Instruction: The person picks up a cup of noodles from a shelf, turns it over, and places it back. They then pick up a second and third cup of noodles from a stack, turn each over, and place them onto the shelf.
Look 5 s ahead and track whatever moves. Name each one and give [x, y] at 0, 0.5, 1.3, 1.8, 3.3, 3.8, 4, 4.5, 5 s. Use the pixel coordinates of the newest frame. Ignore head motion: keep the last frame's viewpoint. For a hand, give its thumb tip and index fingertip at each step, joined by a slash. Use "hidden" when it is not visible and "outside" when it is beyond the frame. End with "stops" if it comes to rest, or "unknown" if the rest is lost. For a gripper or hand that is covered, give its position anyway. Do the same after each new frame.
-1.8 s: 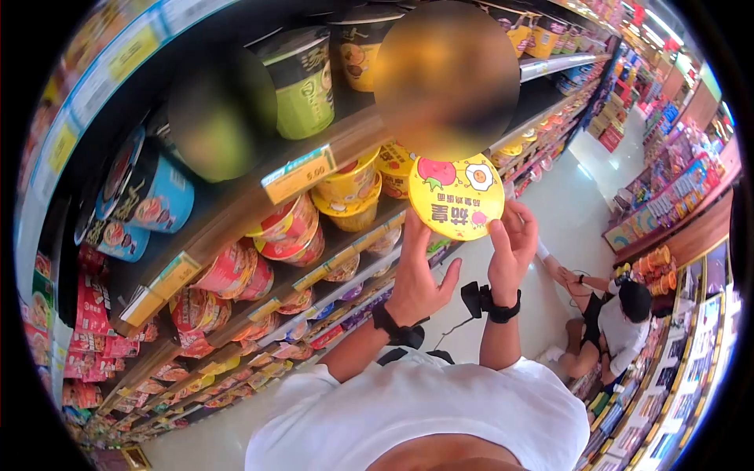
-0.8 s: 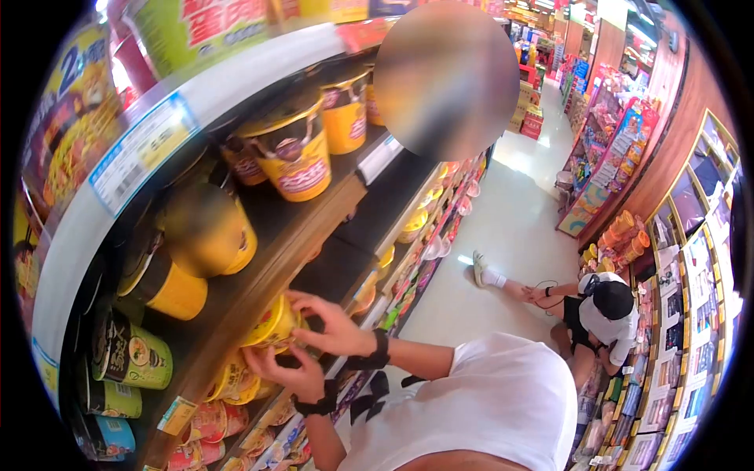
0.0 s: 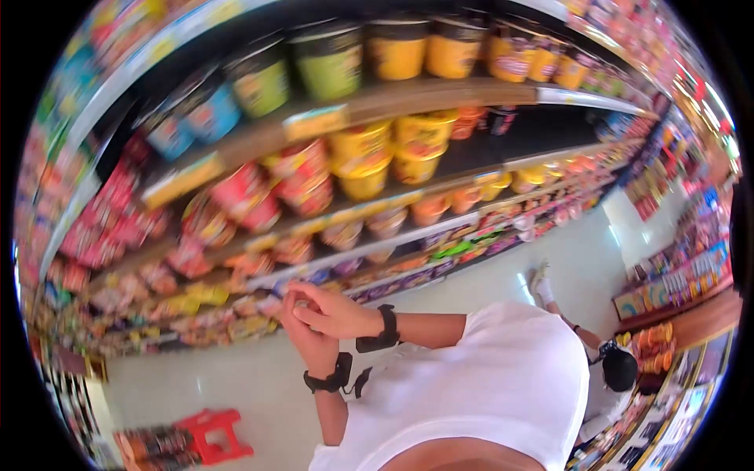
orange noodle cup with cartoon lid: [127, 439] [127, 439] [127, 439] [127, 439] [130, 440] [166, 447] outside outside [454, 402]
left hand: [323, 306]/[291, 289] [237, 429]/[229, 424] outside/[178, 469] [144, 460]/[138, 460] [147, 460]/[130, 449] outside/[165, 454] outside outside [419, 425]/[426, 409]
right hand: [298, 310]/[290, 284] [225, 453]/[224, 430] outside [136, 459]/[132, 451] [135, 442]/[135, 430] [170, 453]/[180, 446] outside outside [455, 411]/[479, 405]

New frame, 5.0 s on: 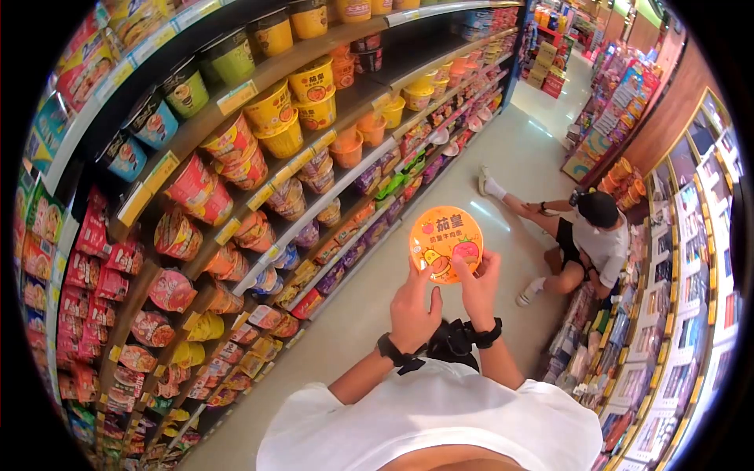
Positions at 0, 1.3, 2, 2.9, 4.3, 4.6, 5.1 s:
orange noodle cup with cartoon lid: [447, 245] [361, 68] [350, 83] stops
left hand: [435, 289]/[428, 263] [370, 89]/[358, 75] [367, 108]/[348, 97] [372, 354]/[350, 365] outside outside outside
right hand: [454, 255]/[473, 245] [369, 69]/[372, 63] [370, 81]/[371, 74] [371, 370]/[351, 374] unknown

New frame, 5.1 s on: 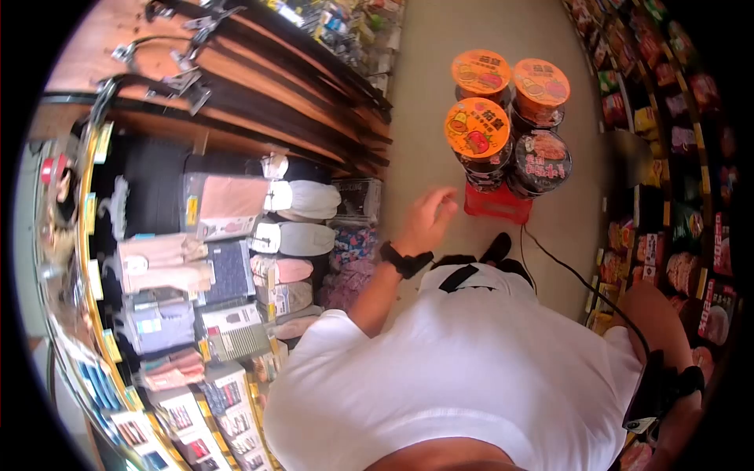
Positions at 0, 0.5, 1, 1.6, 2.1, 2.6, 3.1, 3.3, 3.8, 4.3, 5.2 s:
orange noodle cup with cartoon lid: [477, 130] [480, 132] [487, 150] [507, 403] [500, 467] outside outside outside outside outside outside
left hand: [454, 202]/[453, 188] [449, 120]/[448, 110] [463, 131]/[464, 129] [504, 390]/[509, 385] [506, 463]/[510, 461] outside outside outside outside outside outside

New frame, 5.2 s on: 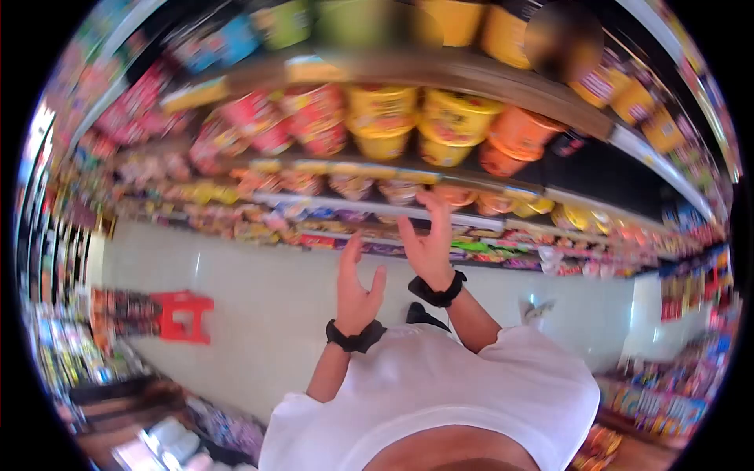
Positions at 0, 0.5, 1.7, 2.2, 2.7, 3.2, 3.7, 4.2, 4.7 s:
orange noodle cup with cartoon lid: [97, 318] [97, 318] [97, 318] [97, 318] [97, 318] [97, 318] [97, 317] [95, 347] [124, 379]
left hand: [381, 267]/[359, 234] [232, 343]/[218, 326] [127, 360]/[120, 355] [102, 355]/[105, 353] [94, 345]/[94, 339] [96, 324]/[94, 323] [95, 316]/[99, 312] [93, 353]/[91, 340] [132, 391]/[116, 361]
right hand: [402, 216]/[420, 191] [220, 328]/[210, 328] [130, 357]/[128, 355] [110, 349]/[109, 346] [103, 328]/[108, 333] [99, 323]/[105, 317] [99, 325]/[103, 320] [101, 350]/[105, 347] [127, 386]/[133, 383]

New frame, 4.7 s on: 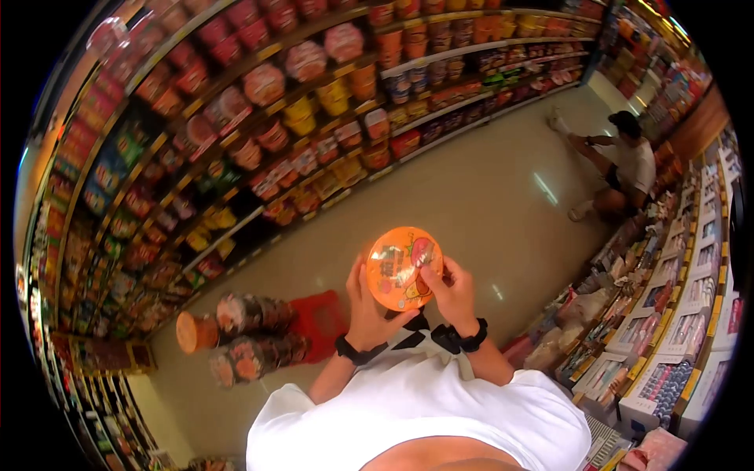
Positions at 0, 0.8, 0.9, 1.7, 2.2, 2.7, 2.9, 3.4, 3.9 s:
orange noodle cup with cartoon lid: [404, 268] [521, 95] [529, 89] [540, 43] [535, 11] outside stops
left hand: [416, 310]/[361, 257] [515, 116]/[504, 77] [525, 107]/[513, 71] [539, 54]/[526, 34] [533, 21]/[523, 6] [516, 0]/outside [515, 2]/outside [511, 22]/[497, 18] [491, 59]/[477, 56]
right hand: [424, 266]/[423, 257] [531, 104]/[528, 109] [539, 99]/[536, 105] [546, 47]/[547, 53] [548, 16]/[542, 18] outside outside outside [485, 51]/[477, 52]

